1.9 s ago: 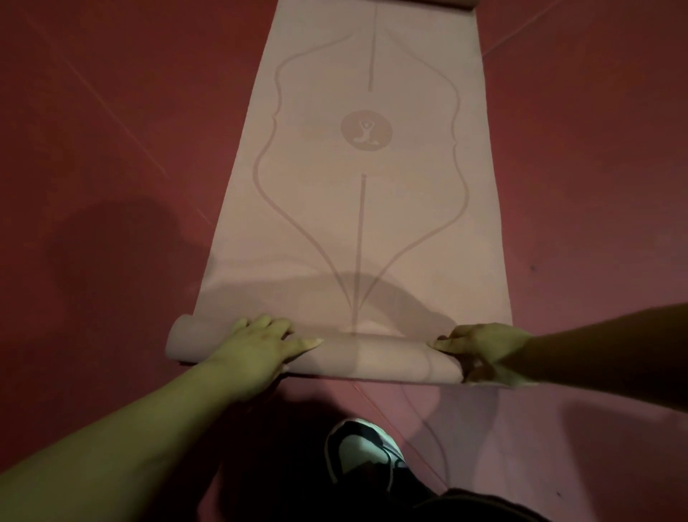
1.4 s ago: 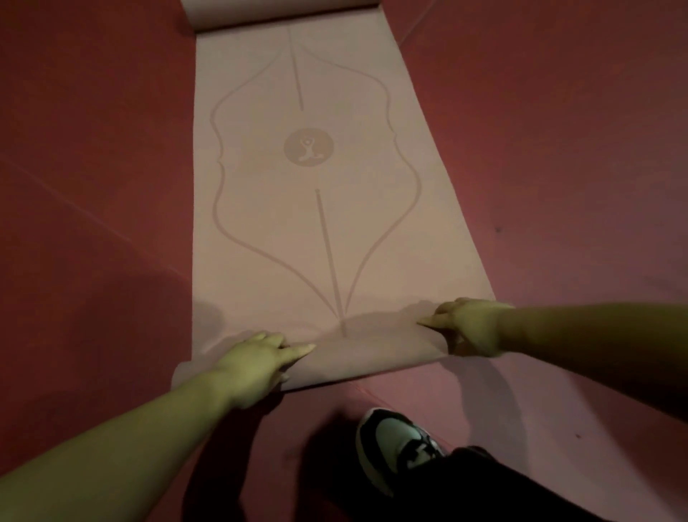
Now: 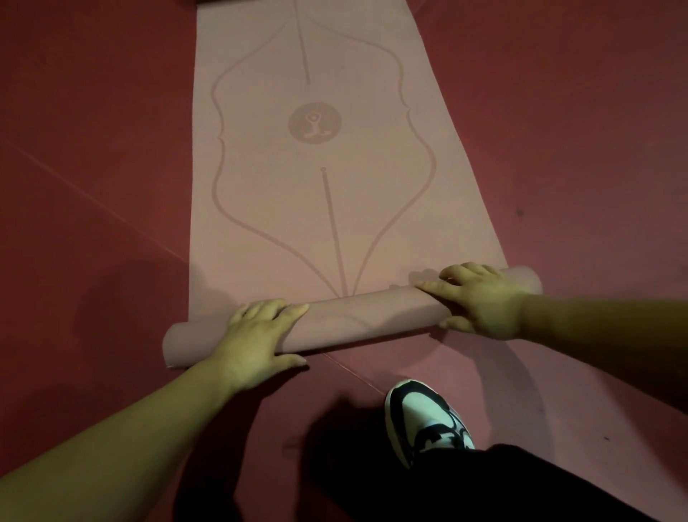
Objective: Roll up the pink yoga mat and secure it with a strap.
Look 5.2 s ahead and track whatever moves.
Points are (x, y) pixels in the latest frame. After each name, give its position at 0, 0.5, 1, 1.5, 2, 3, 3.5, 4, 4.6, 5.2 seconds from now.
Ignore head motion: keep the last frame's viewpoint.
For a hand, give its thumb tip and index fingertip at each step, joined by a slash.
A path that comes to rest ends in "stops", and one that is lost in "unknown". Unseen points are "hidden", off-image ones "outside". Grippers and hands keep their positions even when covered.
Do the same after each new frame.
pink yoga mat: (329, 199) (329, 198) (327, 218) (326, 214) (325, 208) (321, 193) (320, 194) (327, 231) (327, 230) (326, 224)
left hand: (304, 357)/(301, 307) (297, 337)/(298, 301) (287, 352)/(292, 315) (292, 365)/(289, 320) (290, 344)/(291, 307) (292, 311)/(296, 272) (293, 312)/(297, 275) (292, 363)/(300, 325) (294, 379)/(297, 333) (293, 359)/(296, 323)
right hand: (440, 321)/(420, 280) (436, 315)/(417, 278) (433, 352)/(409, 307) (430, 332)/(407, 293) (427, 324)/(409, 282) (419, 302)/(404, 258) (418, 305)/(404, 264) (435, 356)/(413, 320) (425, 356)/(406, 314) (421, 339)/(404, 299)

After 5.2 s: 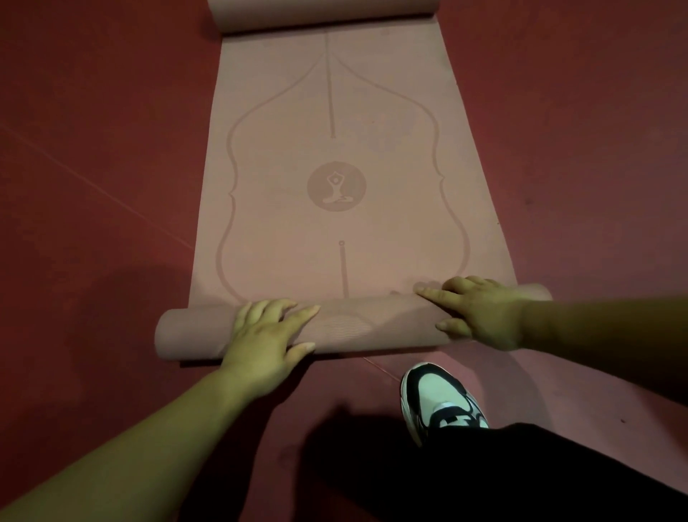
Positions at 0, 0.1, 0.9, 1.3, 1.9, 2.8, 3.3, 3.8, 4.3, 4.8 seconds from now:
pink yoga mat: (342, 210) (342, 207) (342, 195) (341, 189) (341, 181) (340, 170) (340, 163) (340, 160) (341, 152) (342, 159)
left hand: (310, 344)/(311, 310) (311, 333)/(313, 299) (309, 315)/(310, 278) (310, 305)/(304, 268) (311, 295)/(304, 257) (317, 275)/(311, 238) (321, 273)/(312, 232) (319, 282)/(305, 238) (318, 260)/(307, 214) (319, 267)/(309, 227)
right hand: (439, 324)/(420, 285) (439, 328)/(421, 283) (433, 312)/(418, 267) (433, 303)/(417, 255) (428, 296)/(416, 247) (423, 272)/(413, 230) (423, 264)/(414, 225) (419, 260)/(410, 220) (417, 247)/(408, 209) (416, 259)/(408, 219)

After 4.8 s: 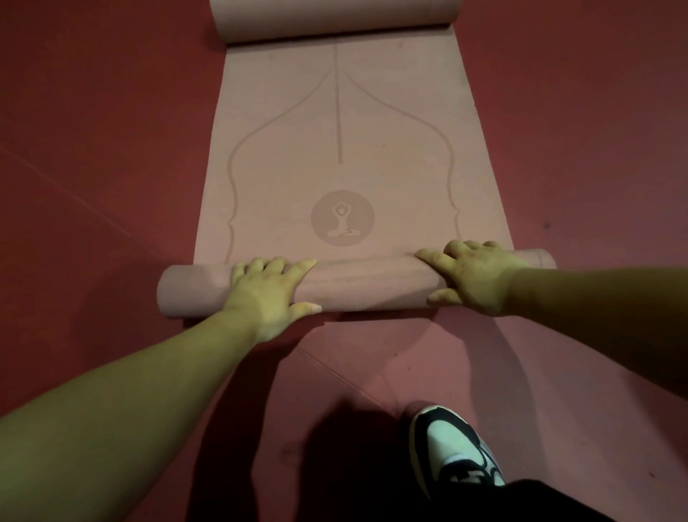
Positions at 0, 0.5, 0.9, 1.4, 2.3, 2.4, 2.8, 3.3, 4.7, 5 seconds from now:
pink yoga mat: (346, 186) (365, 248) (364, 248) (363, 245) (363, 231) (363, 231) (363, 226) (362, 214) (362, 193) (362, 190)
left hand: (322, 304)/(311, 257) (333, 406)/(329, 344) (330, 407)/(330, 345) (326, 385)/(332, 327) (328, 371)/(328, 316) (328, 359)/(327, 305) (328, 370)/(320, 316) (329, 342)/(321, 287) (334, 314)/(323, 262) (336, 298)/(324, 253)
right hand: (426, 296)/(417, 250) (464, 397)/(439, 337) (456, 408)/(432, 344) (449, 396)/(428, 332) (447, 376)/(426, 311) (445, 372)/(427, 309) (445, 364)/(424, 301) (439, 344)/(423, 285) (432, 314)/(427, 260) (438, 312)/(438, 263)

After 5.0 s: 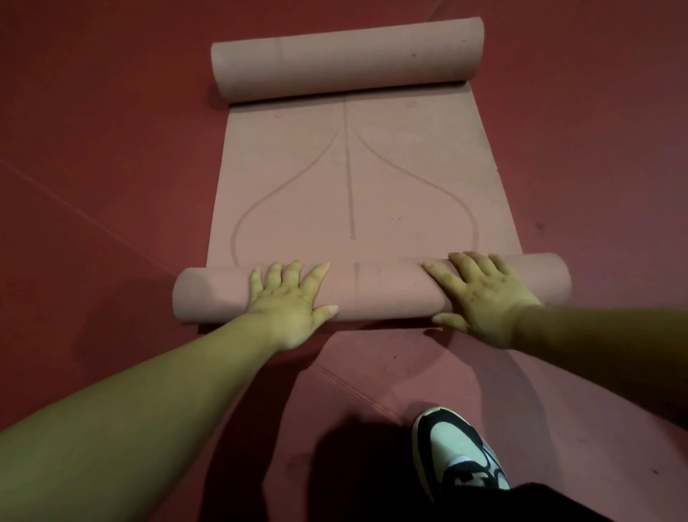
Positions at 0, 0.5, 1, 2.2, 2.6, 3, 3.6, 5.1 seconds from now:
pink yoga mat: (358, 196) (359, 191) (358, 185) (357, 174) (360, 191) (361, 241) (364, 278) (362, 263)
left hand: (335, 302)/(322, 259) (334, 306)/(324, 255) (338, 301)/(322, 250) (336, 280)/(329, 224) (336, 301)/(325, 250) (336, 368)/(327, 306) (339, 411)/(333, 339) (332, 387)/(333, 317)
right hand: (435, 314)/(435, 266) (436, 302)/(432, 256) (431, 292)/(428, 242) (430, 282)/(421, 219) (436, 303)/(424, 241) (453, 366)/(429, 293) (467, 396)/(440, 342) (454, 380)/(426, 308)

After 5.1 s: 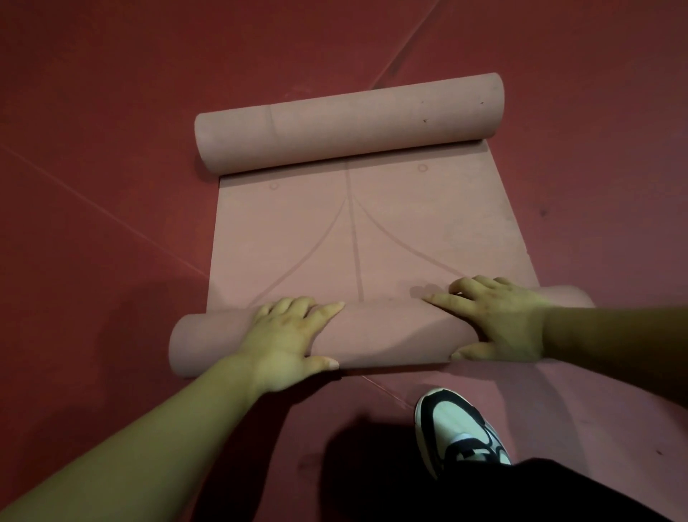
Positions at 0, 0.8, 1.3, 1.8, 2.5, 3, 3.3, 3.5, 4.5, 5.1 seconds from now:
pink yoga mat: (364, 245) (364, 235) (364, 229) (364, 223) (362, 213) (360, 207) (359, 203) (358, 200) (358, 187) (361, 221)
left hand: (336, 363)/(337, 299) (338, 350)/(341, 289) (332, 344)/(333, 292) (326, 332)/(329, 286) (317, 309)/(322, 268) (315, 301)/(318, 260) (311, 294)/(316, 256) (312, 289)/(314, 252) (334, 268)/(321, 205) (334, 304)/(324, 245)
right hand: (454, 357)/(428, 289) (447, 339)/(423, 275) (444, 327)/(425, 275) (446, 315)/(425, 273) (442, 308)/(424, 272) (436, 289)/(422, 265) (435, 286)/(420, 255) (437, 279)/(420, 247) (416, 262)/(410, 199) (432, 299)/(414, 239)

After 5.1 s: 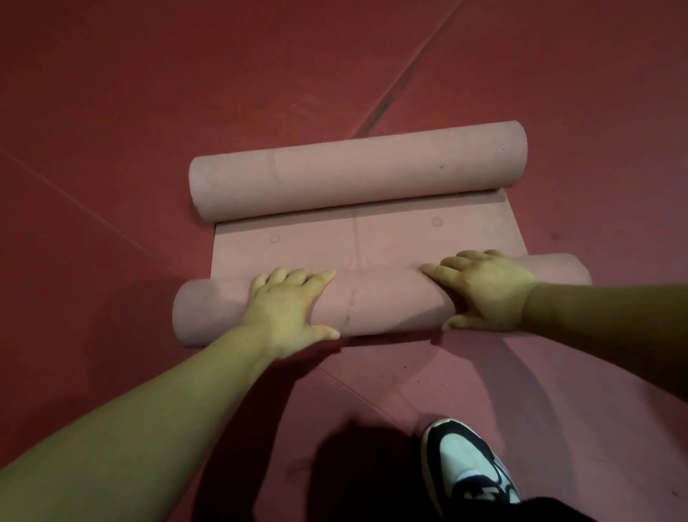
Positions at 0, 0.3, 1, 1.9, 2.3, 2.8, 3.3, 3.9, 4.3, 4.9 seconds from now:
pink yoga mat: (370, 243) (380, 307) (385, 327) (389, 309) (387, 303) (383, 300) (382, 316) (382, 300) (380, 291) (379, 280)
left hand: (340, 330)/(330, 267) (337, 395)/(335, 318) (345, 424)/(340, 349) (344, 393)/(341, 311) (343, 376)/(343, 299) (343, 381)/(339, 299) (337, 390)/(338, 310) (336, 345)/(323, 274) (343, 348)/(335, 284) (342, 345)/(340, 259)
right hand: (443, 329)/(424, 263) (465, 370)/(432, 328) (464, 418)/(428, 338) (458, 390)/(429, 310) (454, 380)/(425, 299) (449, 358)/(420, 296) (450, 384)/(421, 302) (447, 366)/(419, 294) (436, 362)/(416, 275) (442, 357)/(412, 269)

